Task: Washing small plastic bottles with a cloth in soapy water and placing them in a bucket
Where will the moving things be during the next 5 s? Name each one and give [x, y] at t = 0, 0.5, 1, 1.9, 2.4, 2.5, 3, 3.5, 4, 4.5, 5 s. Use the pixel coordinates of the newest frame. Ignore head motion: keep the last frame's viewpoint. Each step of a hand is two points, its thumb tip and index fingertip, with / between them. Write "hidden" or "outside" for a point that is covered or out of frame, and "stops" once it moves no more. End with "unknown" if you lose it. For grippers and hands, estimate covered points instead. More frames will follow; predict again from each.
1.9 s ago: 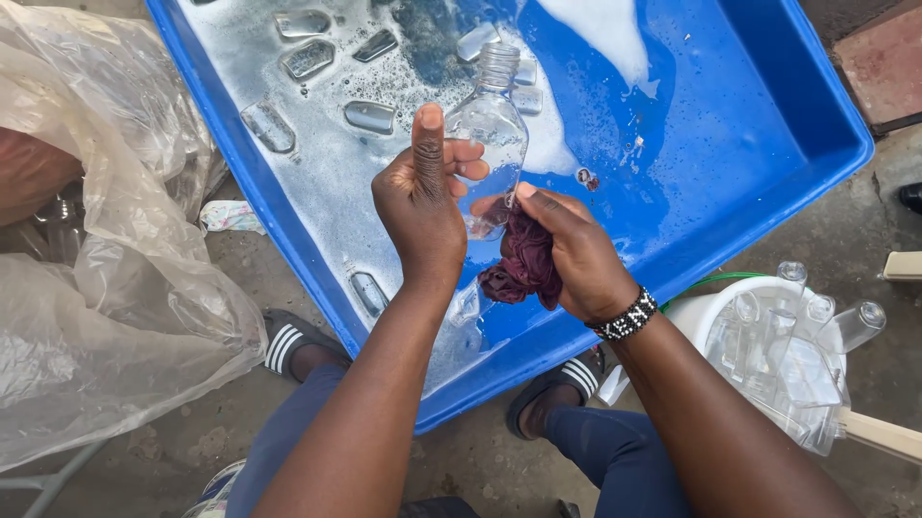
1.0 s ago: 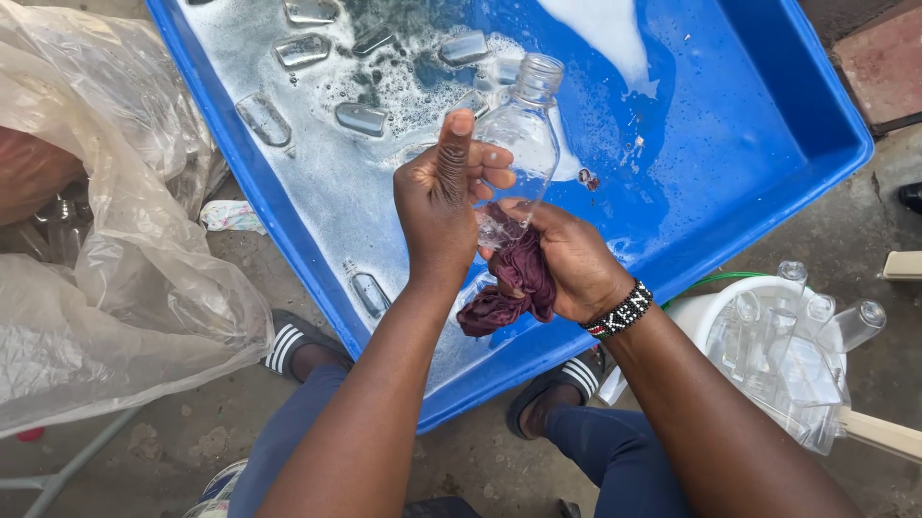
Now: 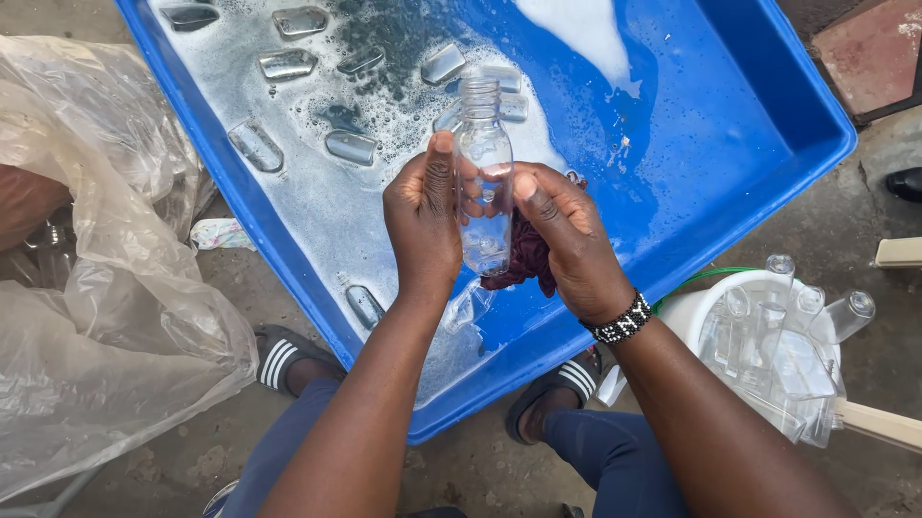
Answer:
clear plastic bottle: [484, 176] [492, 186] [637, 123] [623, 126] [608, 128] [605, 131] [582, 147] [562, 158] [552, 162] [548, 163] [540, 167]
maroon cloth: [526, 252] [527, 229] [522, 238] [487, 207] [461, 154] [450, 169] [442, 200] [451, 208] [441, 227] [459, 223] [449, 242]
left hand: [440, 134]/[479, 175] [463, 146]/[480, 185] [526, 188]/[474, 237] [481, 204]/[473, 225] [461, 171]/[460, 168] [451, 170]/[453, 171] [441, 213]/[442, 213] [416, 163]/[420, 173] [432, 202]/[431, 180] [407, 137]/[439, 180] [432, 163]/[434, 188]
right hand: [524, 179]/[486, 172] [484, 221]/[490, 177] [657, 119]/[628, 101] [616, 135]/[609, 128] [592, 139]/[594, 139] [589, 140]/[592, 140] [563, 155]/[575, 160] [541, 167]/[563, 165] [534, 175]/[558, 165] [527, 176]/[554, 165] [522, 183]/[549, 167]

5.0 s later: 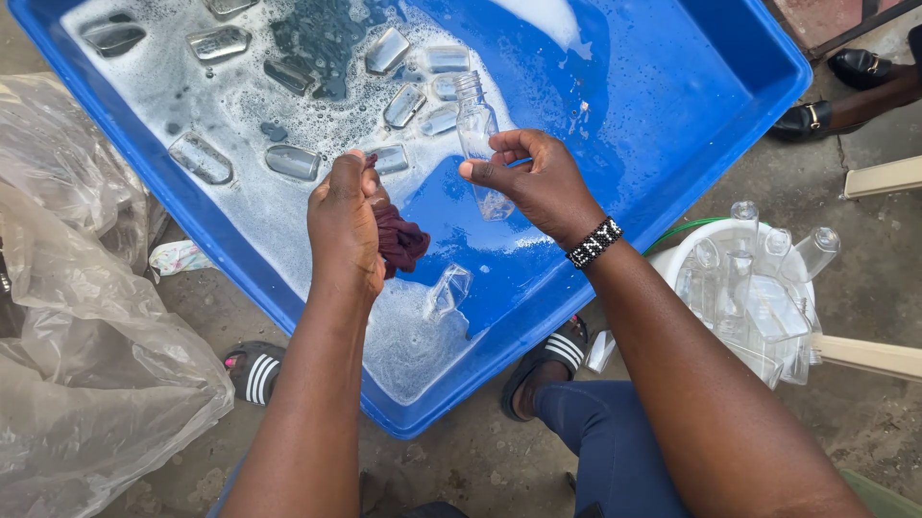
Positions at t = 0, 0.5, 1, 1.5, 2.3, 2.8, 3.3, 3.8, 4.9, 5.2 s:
clear plastic bottle: [481, 147] [482, 147] [434, 154] [452, 171] [522, 201] [525, 219] [513, 289] [535, 250] stops
maroon cloth: [398, 237] hidden hidden hidden [436, 253] stops
left hand: [365, 158]/[371, 184] [424, 192]/[415, 184] [466, 159]/[437, 159] [497, 154]/[433, 159] [578, 206]/[494, 181] [581, 226]/[493, 193] [558, 309]/[485, 254] [589, 264]/[506, 225] stops
right hand: [463, 166]/[492, 145] [462, 167]/[492, 147] [433, 190]/[454, 140] [519, 175]/[533, 141] [808, 259]/[812, 251] [667, 363]/[665, 361] [691, 340]/[699, 360] [674, 316]/[746, 315] [653, 305]/[741, 294] [662, 305]/[741, 296]

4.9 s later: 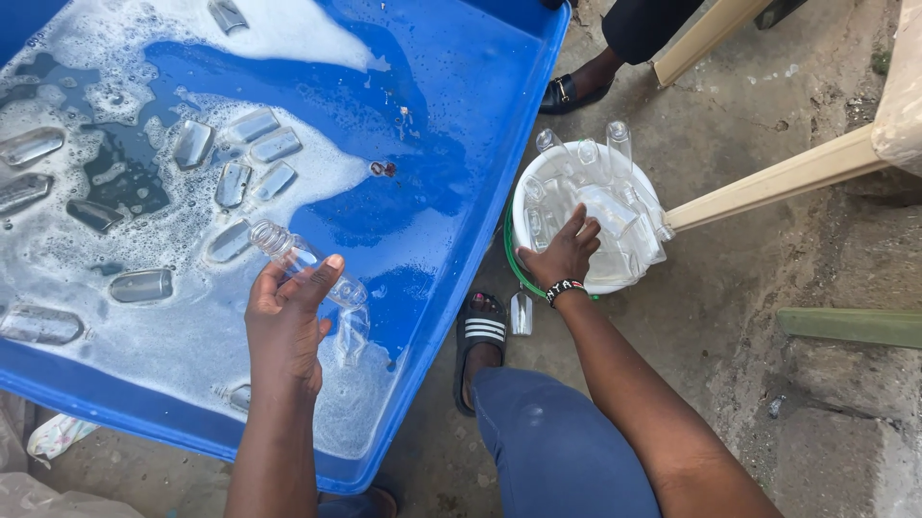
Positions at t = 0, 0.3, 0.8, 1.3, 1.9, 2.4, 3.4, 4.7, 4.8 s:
clear plastic bottle: [310, 265] [310, 264] [327, 257] [381, 250] [392, 252] [394, 254] [360, 257] [412, 263] [415, 260]
bunch of clear plastic bottles: hidden hidden hidden hidden hidden [563, 246] [489, 329] [468, 345] [468, 345]
left hand: [345, 258]/[294, 254] [345, 258]/[294, 255] [362, 252]/[311, 247] [422, 250]/[365, 233] [429, 250]/[372, 235] [429, 251]/[371, 238] [397, 253]/[342, 243] [447, 262]/[388, 253] [450, 261]/[389, 251]
right hand: [521, 254]/[583, 210] [529, 251]/[584, 211] [541, 254]/[582, 214] [562, 274]/[601, 225] [549, 262]/[579, 216] [556, 266]/[577, 219] [500, 355]/[509, 304] [595, 209]/[646, 193] [590, 209]/[635, 189]

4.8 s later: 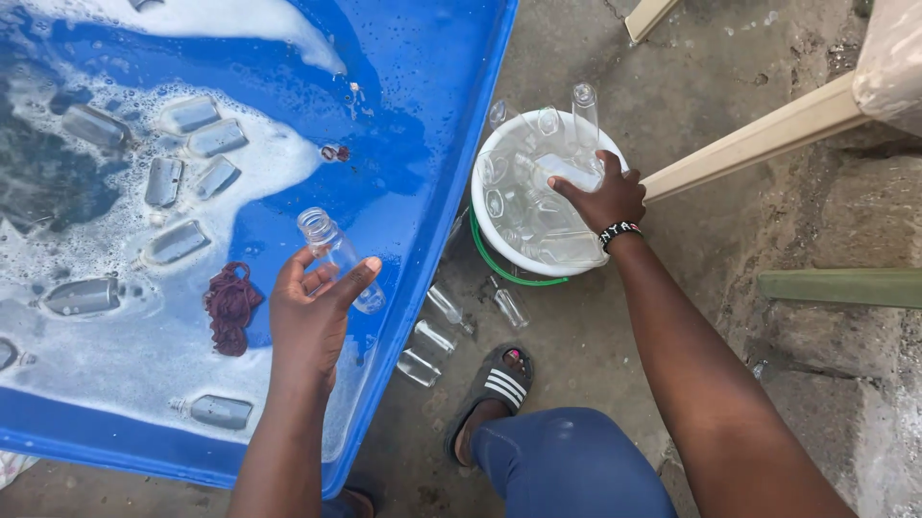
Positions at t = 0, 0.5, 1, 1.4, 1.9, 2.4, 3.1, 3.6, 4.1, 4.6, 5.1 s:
clear plastic bottle: [341, 260] [341, 261] [356, 269] [358, 268] [358, 272] [358, 267] [361, 269] [365, 272] [357, 269] [373, 281] [375, 280]
bunch of clear plastic bottles: [571, 176] [573, 184] [607, 324] [544, 341] stops
bunch of clear plastic bottles: hidden hidden hidden hidden hidden hidden [554, 224] [552, 225] [593, 249] [604, 339] [536, 340]
left hand: [377, 260]/[316, 250] [377, 260]/[319, 249] [394, 271]/[335, 255] [396, 274]/[337, 256] [394, 274]/[329, 258] [394, 272]/[327, 257] [395, 273]/[330, 257] [402, 275]/[334, 259] [393, 272]/[327, 255] [411, 288]/[343, 266] [409, 288]/[352, 261]
right hand: [549, 183]/[599, 157] [561, 201]/[574, 164] [597, 312]/[626, 324] [621, 287]/[625, 295] [546, 261]/[554, 197] [533, 255]/[530, 185] [541, 269]/[538, 197] [538, 263]/[526, 212] [576, 275]/[577, 210] [602, 331]/[605, 320] [589, 317]/[598, 324]

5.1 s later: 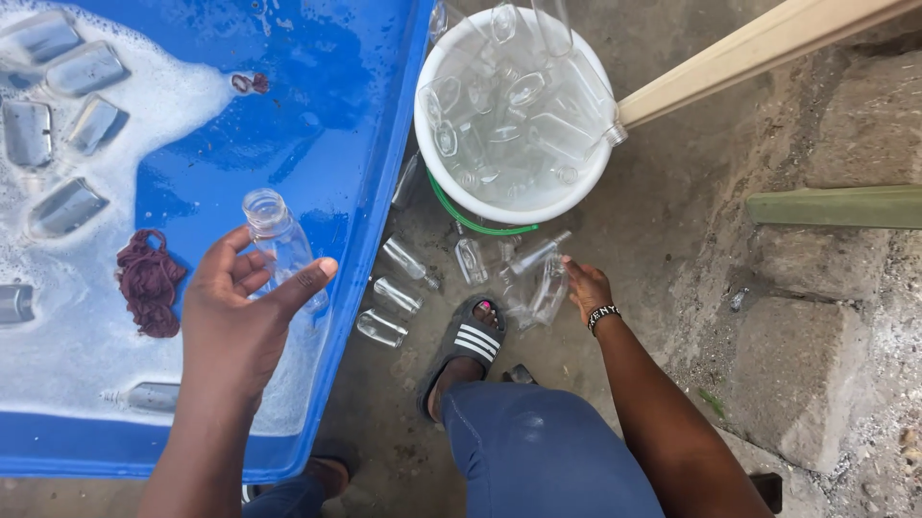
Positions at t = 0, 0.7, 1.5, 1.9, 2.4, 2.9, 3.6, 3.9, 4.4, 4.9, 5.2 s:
clear plastic bottle: [285, 253] [306, 255] [289, 242] [293, 248] [300, 243] [305, 242] [301, 242] [303, 242] [286, 246] [283, 242] [271, 238]
bunch of clear plastic bottles: [500, 24] [487, 20] [459, 239] [441, 245] [428, 258] stops
left hand: [327, 263]/[256, 228] [340, 268]/[278, 229] [333, 258]/[256, 221] [335, 263]/[258, 228] [345, 259]/[267, 224] [345, 255]/[277, 219] [338, 253]/[273, 218] [339, 255]/[275, 218] [323, 259]/[255, 221] [318, 253]/[254, 216] [307, 247]/[240, 213]
right hand: [566, 260]/[577, 264] [403, 51]/outside [457, 276]/[463, 211] [426, 258]/[459, 225] [437, 130]/[461, 98] [455, 149]/[452, 79] [459, 138]/[458, 92] [454, 145]/[467, 88] [446, 127]/[464, 92] [458, 127]/[460, 94] [482, 132]/[471, 87]

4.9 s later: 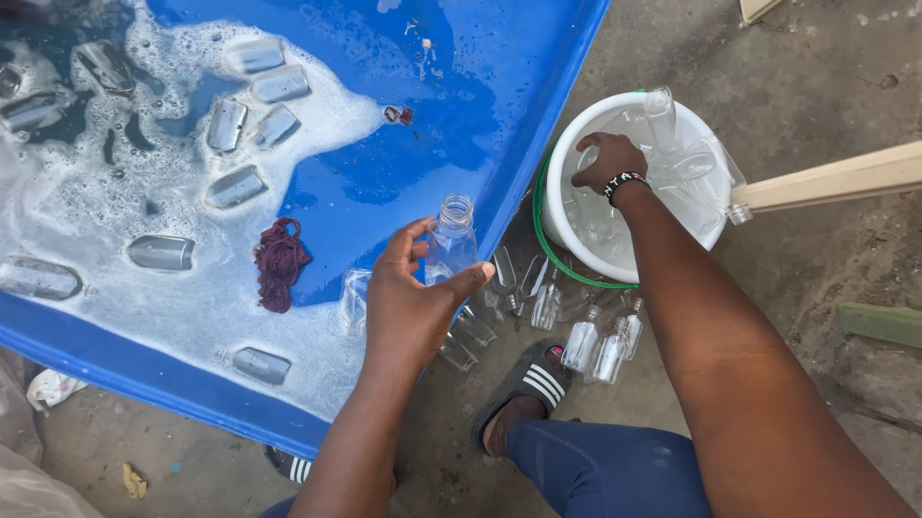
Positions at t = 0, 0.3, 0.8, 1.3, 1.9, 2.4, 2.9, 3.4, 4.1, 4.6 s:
clear plastic bottle: [451, 249] [445, 244] [452, 246] [459, 249] [453, 245] [456, 245] [454, 243] [462, 245] [443, 241] [464, 272]
bunch of clear plastic bottles: [594, 158] [616, 165] [516, 274] [512, 260] stops
bunch of clear plastic bottles: hidden hidden hidden hidden [680, 172] [680, 172] [680, 172] [680, 172] [706, 250] [686, 318]
left hand: [484, 264]/[426, 224] [480, 257]/[419, 219] [487, 261]/[426, 221] [494, 263]/[432, 224] [489, 264]/[430, 221] [493, 265]/[433, 222] [490, 262]/[429, 219] [497, 263]/[437, 220] [484, 262]/[418, 221] [505, 292]/[434, 248]
right hand: [571, 181]/[578, 152] [604, 190]/[604, 150] [524, 307]/[513, 274] [514, 282]/[510, 247] [572, 220]/[568, 159] [566, 215]/[563, 178] [564, 210]/[562, 179] [579, 219]/[574, 166] [690, 283]/[740, 224] [678, 325]/[670, 292]

